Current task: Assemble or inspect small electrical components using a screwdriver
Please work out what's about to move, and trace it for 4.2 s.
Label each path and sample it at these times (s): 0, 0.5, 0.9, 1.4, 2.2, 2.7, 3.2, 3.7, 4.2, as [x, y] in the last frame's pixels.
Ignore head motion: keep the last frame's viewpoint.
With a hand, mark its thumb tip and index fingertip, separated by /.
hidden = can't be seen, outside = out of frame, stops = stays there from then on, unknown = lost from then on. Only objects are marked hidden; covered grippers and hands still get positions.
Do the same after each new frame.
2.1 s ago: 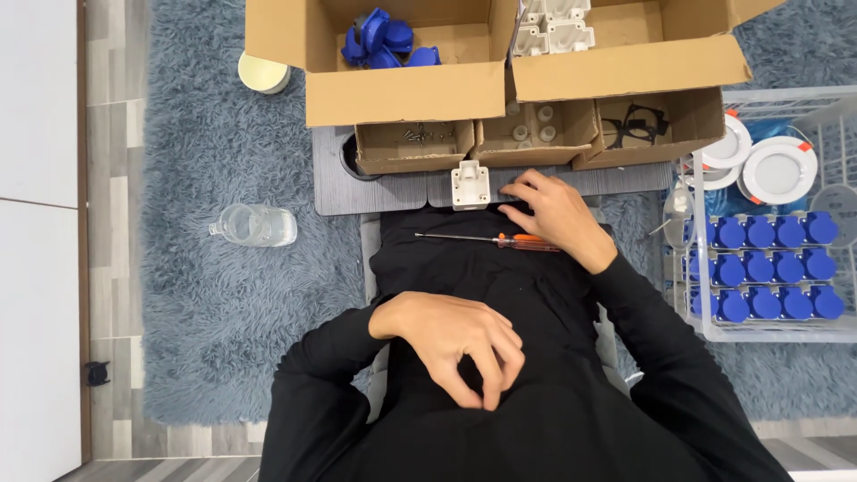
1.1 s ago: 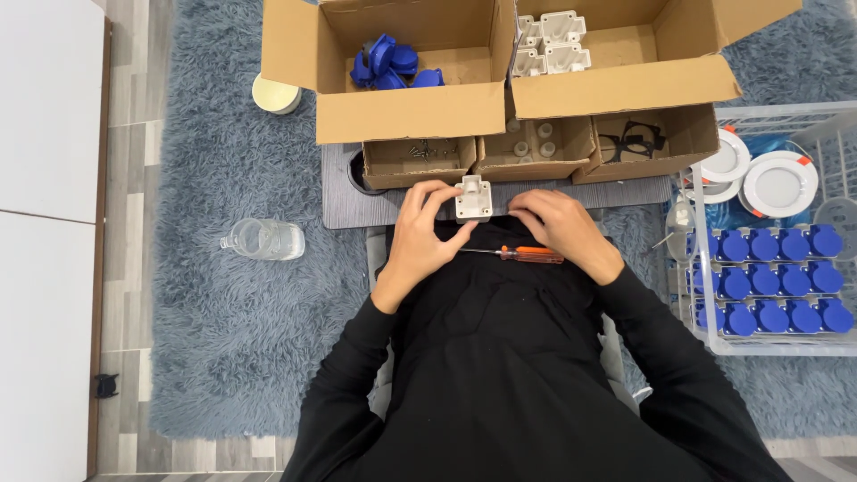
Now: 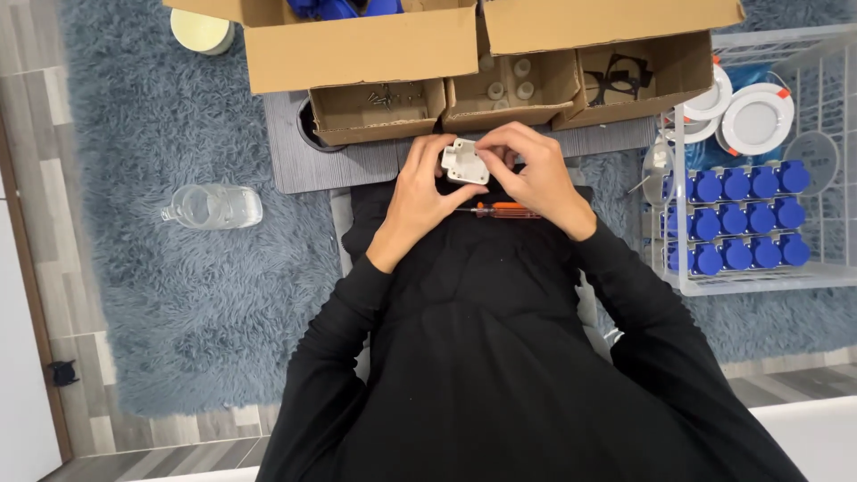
left hand: [485, 187]/[457, 135] [482, 182]/[466, 139] [484, 183]/[464, 146] stops

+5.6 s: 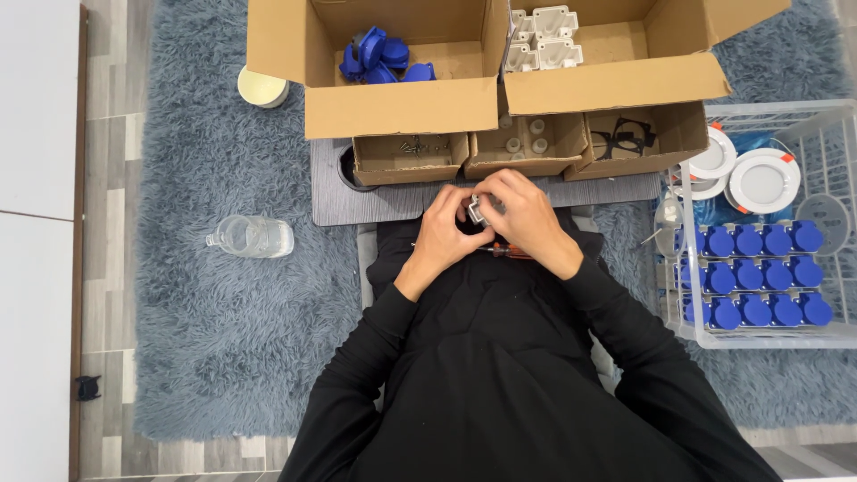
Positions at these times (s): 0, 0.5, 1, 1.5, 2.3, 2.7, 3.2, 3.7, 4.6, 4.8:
white plastic socket housing: [478, 209] [479, 211] [479, 211] [479, 210] [479, 212] [497, 208] [491, 202] [475, 210] [478, 201] [477, 201]
right hand: [483, 193]/[479, 192] [485, 194]/[481, 191] [484, 192]/[479, 190] [486, 194]/[481, 193] [482, 199]/[481, 197] [519, 192]/[514, 183] [521, 188]/[518, 178] [519, 191]/[517, 185] [497, 206]/[490, 208] [495, 209]/[489, 211]

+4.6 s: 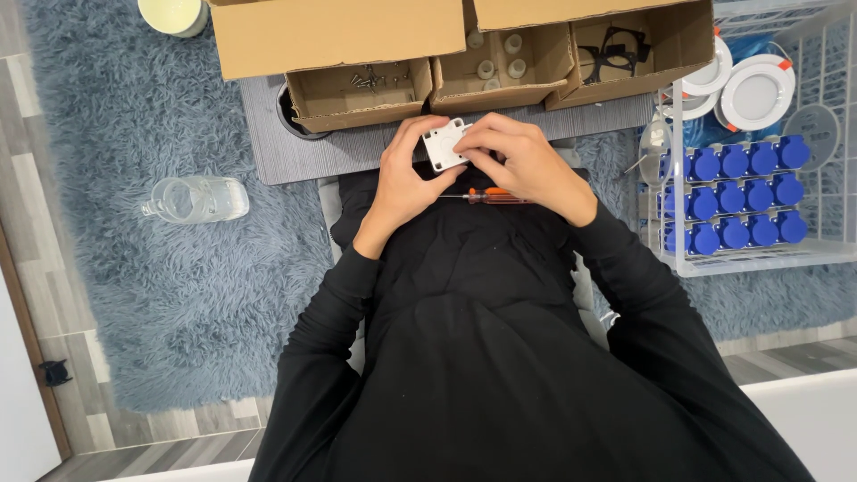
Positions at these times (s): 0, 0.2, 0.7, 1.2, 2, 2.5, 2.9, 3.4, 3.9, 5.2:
right hand: [468, 150]/[460, 153] [466, 154]/[458, 157] [454, 140]/[445, 136] [441, 138]/[435, 132] [444, 138]/[440, 136] [444, 135]/[441, 134] [448, 134]/[444, 134] stops

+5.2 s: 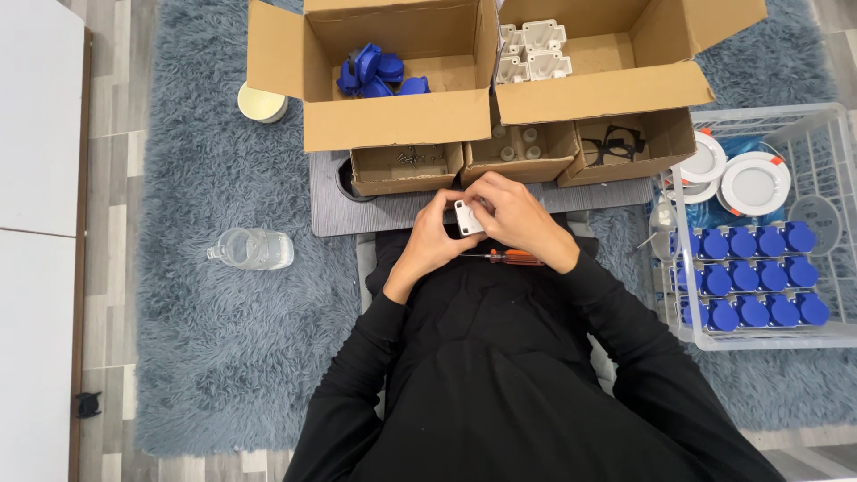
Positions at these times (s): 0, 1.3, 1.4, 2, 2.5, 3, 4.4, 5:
white plastic socket housing: [469, 217] [469, 216] [469, 217] [467, 215] [464, 218] [473, 210] [498, 191] [498, 186]
left hand: [481, 241]/[464, 201] [483, 240]/[466, 200] [483, 240]/[466, 200] [486, 237]/[468, 193] [442, 195]/[471, 193] [453, 202]/[461, 188] [492, 223]/[484, 154] [490, 213]/[490, 160]
right hand: [476, 203]/[471, 201] [476, 205]/[473, 205] [476, 205]/[473, 205] [487, 209]/[481, 207] [508, 197]/[502, 191] [507, 203]/[501, 197] [515, 218]/[508, 165] [512, 227]/[510, 145]

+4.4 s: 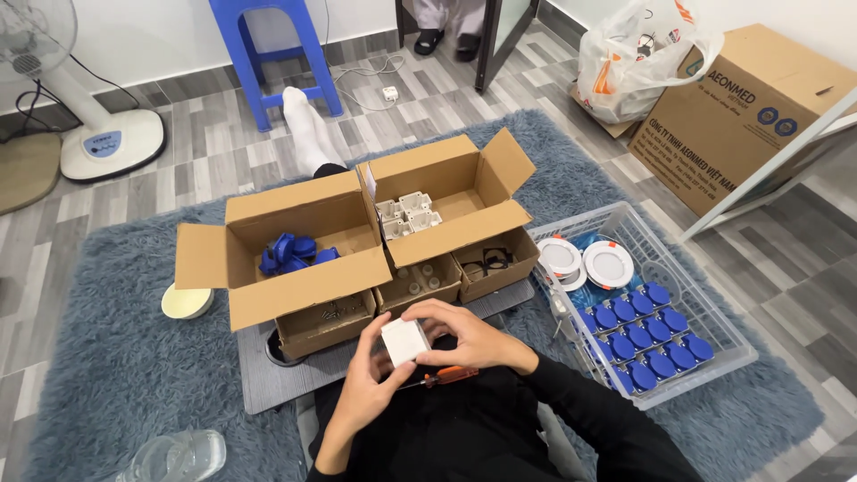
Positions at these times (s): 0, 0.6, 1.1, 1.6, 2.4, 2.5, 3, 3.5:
white plastic socket housing: [404, 341] [402, 338] [399, 339] [436, 208] [437, 198] [438, 200] [426, 211] [426, 211]
left hand: [410, 371]/[389, 316] [406, 362]/[394, 320] [409, 362]/[395, 327] [404, 359]/[405, 337] stops
right hand: [423, 360]/[405, 320] [422, 368]/[403, 304] [419, 346]/[402, 310] [443, 217]/[442, 186] [427, 202]/[450, 191] [433, 202]/[455, 203] [532, 212]/[539, 193] [662, 384]/[679, 350]

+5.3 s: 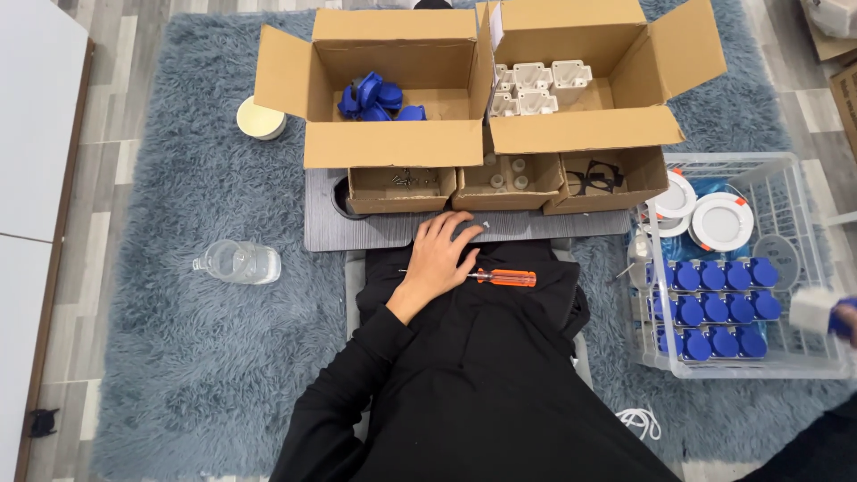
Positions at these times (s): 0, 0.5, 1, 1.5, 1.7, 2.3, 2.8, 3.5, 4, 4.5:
white socket with blue cap: hidden [540, 256] [455, 231] stops
left hand: [476, 248]/[480, 226] [492, 269]/[496, 235] [451, 237]/[456, 219] [452, 232]/[454, 220] [459, 231]/[446, 224] [455, 232]/[445, 224] [449, 235]/[454, 216] [450, 233]/[453, 216] [461, 230]/[444, 221] [460, 229]/[450, 217]

